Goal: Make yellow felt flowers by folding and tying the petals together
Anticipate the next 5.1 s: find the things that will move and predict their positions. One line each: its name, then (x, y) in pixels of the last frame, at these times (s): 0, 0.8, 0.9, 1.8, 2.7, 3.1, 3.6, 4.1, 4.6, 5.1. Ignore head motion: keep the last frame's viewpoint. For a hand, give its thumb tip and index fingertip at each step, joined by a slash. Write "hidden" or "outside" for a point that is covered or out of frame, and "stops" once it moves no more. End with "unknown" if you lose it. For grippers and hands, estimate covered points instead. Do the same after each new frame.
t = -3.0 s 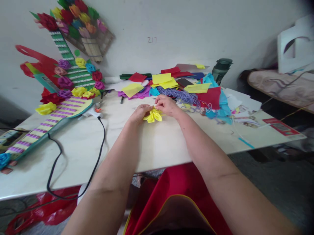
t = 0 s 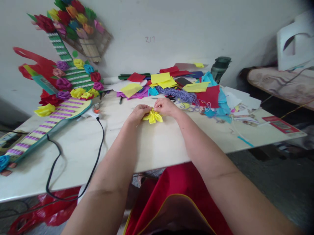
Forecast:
left hand: (155, 109)/(151, 111) (152, 108)/(149, 106) (152, 110)/(150, 107) (153, 111)/(150, 109) (154, 111)/(151, 108) (153, 111)/(150, 108) (154, 112)/(151, 108) (155, 111)/(151, 108) (155, 111)/(152, 108) (154, 102)/(148, 108)
right hand: (154, 109)/(154, 111) (155, 106)/(154, 109) (155, 106)/(154, 108) (155, 105)/(154, 107) (156, 105)/(156, 104) (155, 105)/(156, 104) (156, 105)/(156, 106) stops

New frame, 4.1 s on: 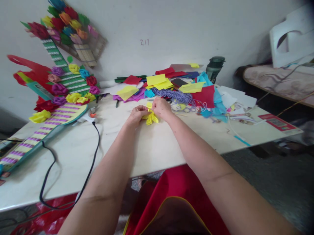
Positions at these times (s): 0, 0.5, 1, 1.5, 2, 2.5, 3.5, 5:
left hand: (151, 114)/(147, 110) (151, 114)/(147, 111) (150, 105)/(144, 110) (151, 106)/(147, 111) (152, 106)/(147, 111) (152, 107)/(147, 112) (151, 107)/(147, 112) (148, 104)/(146, 110)

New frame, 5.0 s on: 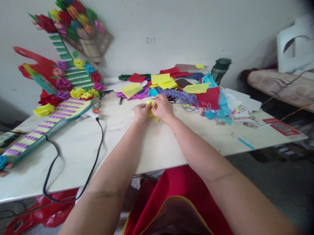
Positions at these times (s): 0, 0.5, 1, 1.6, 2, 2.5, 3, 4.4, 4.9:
yellow felt flower: (151, 109) (152, 110) (153, 111) stops
thin wooden stick: hidden hidden (159, 102) (159, 103) (158, 105) (158, 106) (169, 105) (163, 105) (172, 103)
left hand: (153, 102)/(150, 108) (150, 102)/(149, 107) (151, 102)/(148, 107) (154, 105)/(151, 108) (154, 105)/(151, 108) (153, 106)/(150, 109) (153, 108)/(150, 109) (156, 110)/(153, 109) (154, 109)/(152, 108)

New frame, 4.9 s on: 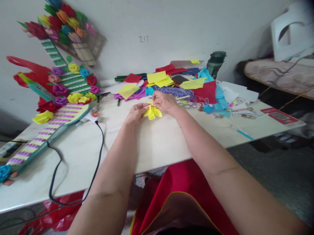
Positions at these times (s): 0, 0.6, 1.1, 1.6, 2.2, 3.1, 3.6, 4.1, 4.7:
thin wooden stick: (169, 101) (163, 103) (167, 101) (159, 102) (159, 105) (164, 103) (157, 106) stops

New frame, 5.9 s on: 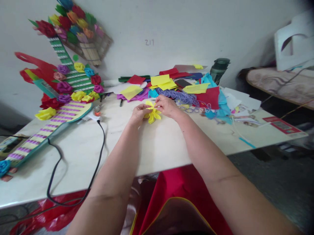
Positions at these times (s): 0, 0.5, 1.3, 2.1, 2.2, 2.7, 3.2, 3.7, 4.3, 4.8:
yellow felt flower: (153, 112) (149, 109) (153, 107) (151, 108) (151, 110) (155, 114) (156, 115) (156, 118) stops
thin wooden stick: (159, 107) (164, 105) (161, 100) (161, 99) (159, 99) (159, 99) (159, 100) (158, 102) (155, 103) (155, 103)
left hand: (154, 110)/(149, 108) (148, 108)/(144, 107) (149, 106)/(145, 105) (148, 102)/(146, 105) (146, 101)/(143, 102) (153, 110)/(150, 104) (154, 110)/(153, 105) (158, 112)/(154, 111) stops
right hand: (157, 108)/(153, 108) (160, 105)/(159, 106) (159, 105)/(160, 109) (158, 104)/(160, 107) (158, 105)/(160, 107) (158, 106)/(159, 108) (159, 108)/(156, 106) (157, 108)/(154, 108) (156, 107)/(151, 105) (156, 107)/(152, 105)

